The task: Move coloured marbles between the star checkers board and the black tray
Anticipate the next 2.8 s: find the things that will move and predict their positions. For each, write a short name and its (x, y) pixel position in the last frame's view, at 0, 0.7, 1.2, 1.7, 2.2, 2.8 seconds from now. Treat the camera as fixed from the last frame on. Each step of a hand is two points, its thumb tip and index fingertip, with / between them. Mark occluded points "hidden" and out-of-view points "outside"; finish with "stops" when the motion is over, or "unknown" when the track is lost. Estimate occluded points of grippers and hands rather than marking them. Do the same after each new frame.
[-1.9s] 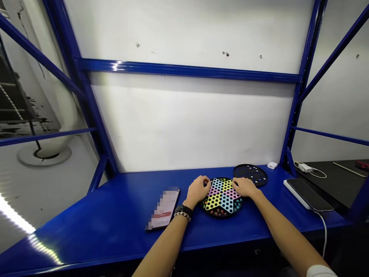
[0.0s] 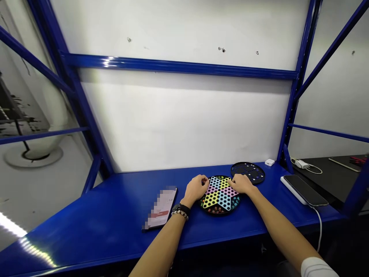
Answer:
right hand: (229, 180)/(236, 190) (227, 175)/(234, 186) (247, 163)/(246, 174) (237, 168)/(240, 178) (231, 173)/(233, 180) (229, 179)/(230, 182)

